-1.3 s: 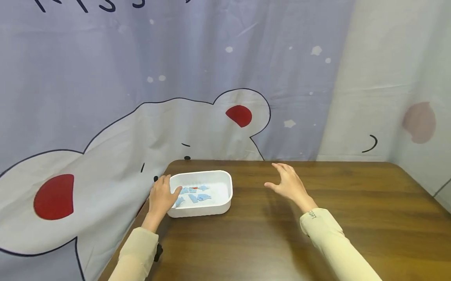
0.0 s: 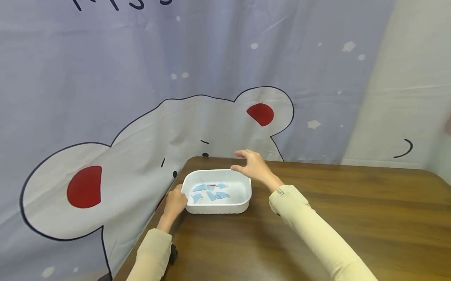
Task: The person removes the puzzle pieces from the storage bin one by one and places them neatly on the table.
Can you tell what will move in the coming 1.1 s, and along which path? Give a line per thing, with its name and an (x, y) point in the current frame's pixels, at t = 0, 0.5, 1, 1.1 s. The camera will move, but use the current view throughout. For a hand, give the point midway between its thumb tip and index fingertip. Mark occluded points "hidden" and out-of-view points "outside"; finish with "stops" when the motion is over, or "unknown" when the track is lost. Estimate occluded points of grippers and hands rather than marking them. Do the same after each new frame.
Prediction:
right hand: (231, 160) (211, 158) (209, 162) (210, 164)

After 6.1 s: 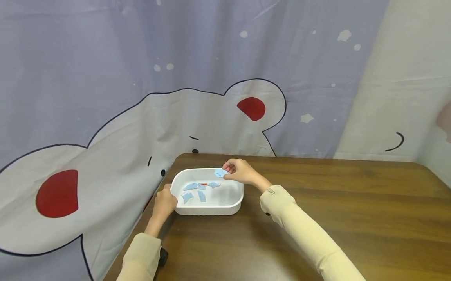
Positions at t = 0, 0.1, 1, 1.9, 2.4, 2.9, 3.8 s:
light blue puzzle piece with dark markings: (221, 173) (224, 172) (258, 174) (265, 193) (266, 196) stops
right hand: (222, 173) (225, 173) (259, 175) (266, 193) (267, 197) (267, 195) (254, 177)

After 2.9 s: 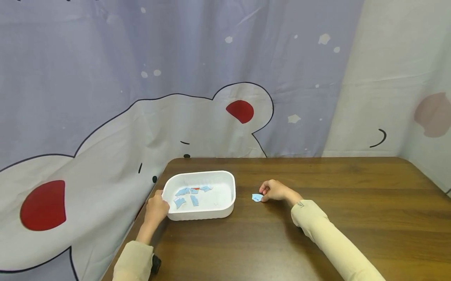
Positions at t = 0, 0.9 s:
right hand: (258, 196) (245, 178)

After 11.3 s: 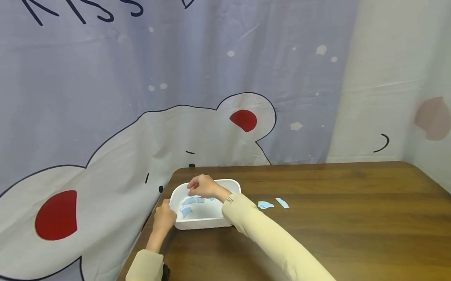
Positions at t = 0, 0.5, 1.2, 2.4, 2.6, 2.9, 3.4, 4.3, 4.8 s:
right hand: (187, 191) (175, 200) (184, 208) (187, 211) (186, 211) (186, 211) stops

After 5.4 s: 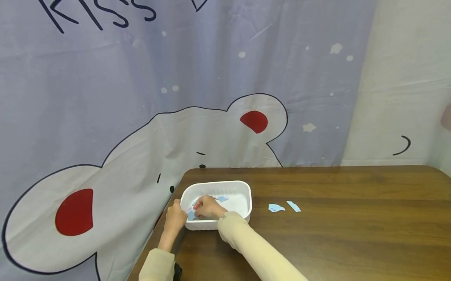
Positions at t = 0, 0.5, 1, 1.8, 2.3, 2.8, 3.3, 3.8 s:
broad angular light blue puzzle piece: (191, 215) (198, 210) (208, 191) (239, 167) (277, 168) (304, 178) (311, 200) (311, 206)
right hand: (194, 212) (201, 205) (211, 189) (242, 167) (279, 168) (305, 177) (311, 199) (311, 205)

